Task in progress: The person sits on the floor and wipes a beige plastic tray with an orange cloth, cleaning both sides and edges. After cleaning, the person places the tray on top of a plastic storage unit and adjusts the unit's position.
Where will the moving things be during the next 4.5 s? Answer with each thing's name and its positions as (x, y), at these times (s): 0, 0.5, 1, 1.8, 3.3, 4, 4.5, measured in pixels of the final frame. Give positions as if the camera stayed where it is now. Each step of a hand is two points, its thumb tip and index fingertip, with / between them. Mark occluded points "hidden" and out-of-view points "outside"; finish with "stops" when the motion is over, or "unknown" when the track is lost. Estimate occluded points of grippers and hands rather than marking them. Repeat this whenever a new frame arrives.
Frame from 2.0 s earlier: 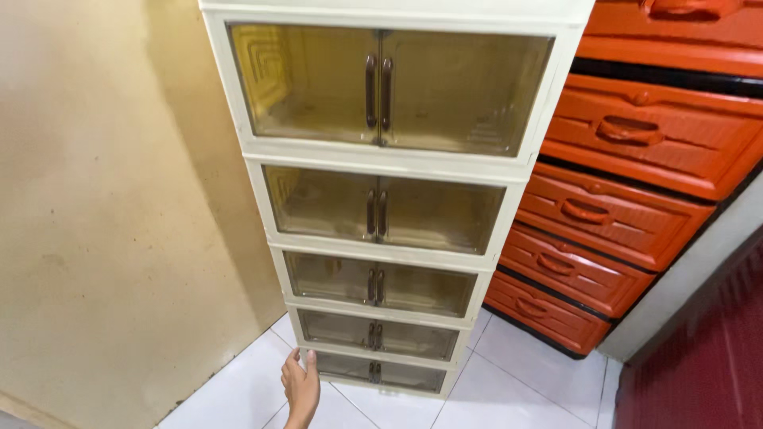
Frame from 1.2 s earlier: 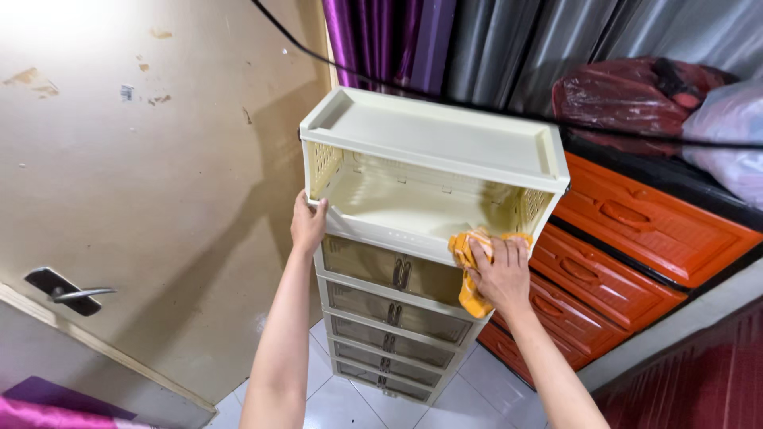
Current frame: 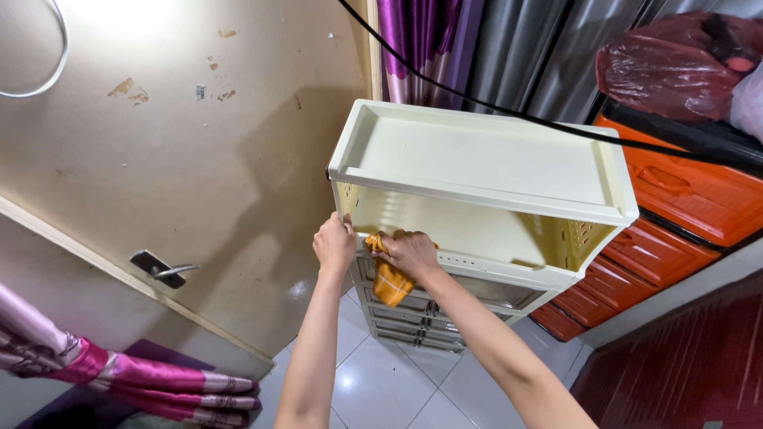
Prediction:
orange cloth: (390, 272) (391, 286) (464, 279) (443, 207) (534, 163) (618, 205) (569, 266)
left hand: (346, 216)/(342, 222) (342, 233)/(338, 233) (337, 243)/(331, 223) (333, 209)/(337, 184) (334, 211)/(331, 184) (476, 202)/(468, 180) (479, 263)/(458, 263)
right hand: (374, 256)/(386, 239) (376, 273)/(388, 253) (479, 271)/(478, 254) (465, 211)/(453, 187) (545, 149)/(548, 142) (614, 203)/(619, 189) (571, 277)/(590, 254)

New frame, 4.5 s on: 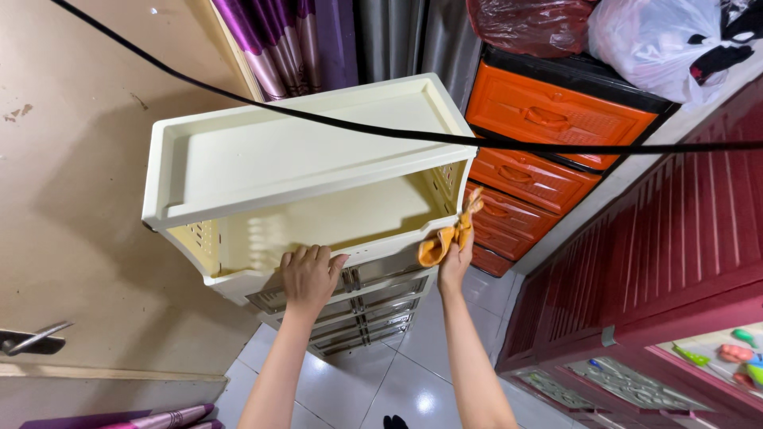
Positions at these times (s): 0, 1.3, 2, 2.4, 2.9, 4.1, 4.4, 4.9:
orange cloth: (449, 235) (253, 305) (259, 300) (280, 321) (276, 339) (428, 250) (424, 252) (424, 261)
beige plastic storage unit: (346, 260) (346, 260) (346, 260) (346, 260) (346, 260) (330, 261) (334, 257) (340, 263)
left hand: (347, 255)/(327, 258) (256, 319)/(224, 290) (270, 312)/(264, 293) (279, 316)/(276, 298) (276, 336)/(271, 321) (222, 262)/(197, 252) (212, 259)/(201, 249) (216, 261)/(205, 251)
right hand: (452, 245)/(466, 219) (270, 319)/(262, 285) (281, 269)/(268, 258) (288, 264)/(275, 253) (291, 267)/(274, 248) (432, 258)/(449, 227) (431, 258)/(430, 232) (432, 264)/(435, 235)

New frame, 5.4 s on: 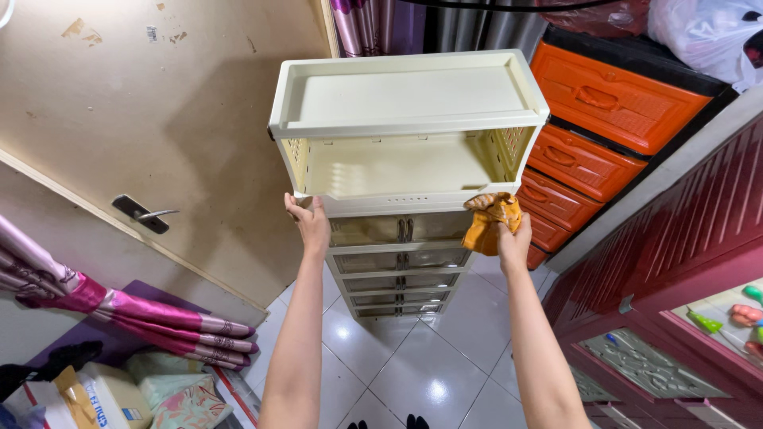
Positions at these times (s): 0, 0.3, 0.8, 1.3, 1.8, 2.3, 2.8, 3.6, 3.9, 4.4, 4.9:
orange cloth: (490, 220) (485, 192) (416, 195) (460, 190) (395, 197) (406, 233) (407, 282) (426, 295) (435, 322) (416, 379) (416, 379)
left hand: (316, 196)/(286, 188) (342, 215)/(332, 186) (332, 214)/(339, 194) (330, 212)/(338, 195) (330, 214)/(339, 195) (328, 212)/(336, 192) (327, 211)/(335, 192) (330, 214)/(338, 176) (336, 262)/(341, 239) (339, 421)/(333, 398) (367, 285)/(356, 245)
right hand: (499, 220)/(511, 205) (484, 197)/(505, 180) (397, 199)/(395, 177) (452, 200)/(443, 178) (381, 219)/(374, 190) (394, 247)/(396, 225) (402, 280)/(404, 265) (423, 301)/(420, 287) (433, 327)/(433, 303) (438, 379)/(446, 384) (451, 283)/(470, 242)

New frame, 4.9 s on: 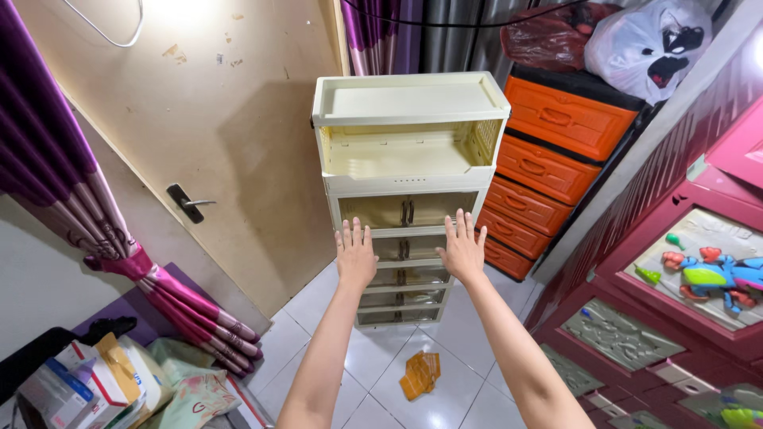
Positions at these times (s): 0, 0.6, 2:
left hand: (374, 259)/(364, 226) (383, 240)/(364, 205) (385, 226)/(365, 192)
right hand: (439, 251)/(449, 217) (421, 237)/(436, 201) (414, 227)/(427, 194)

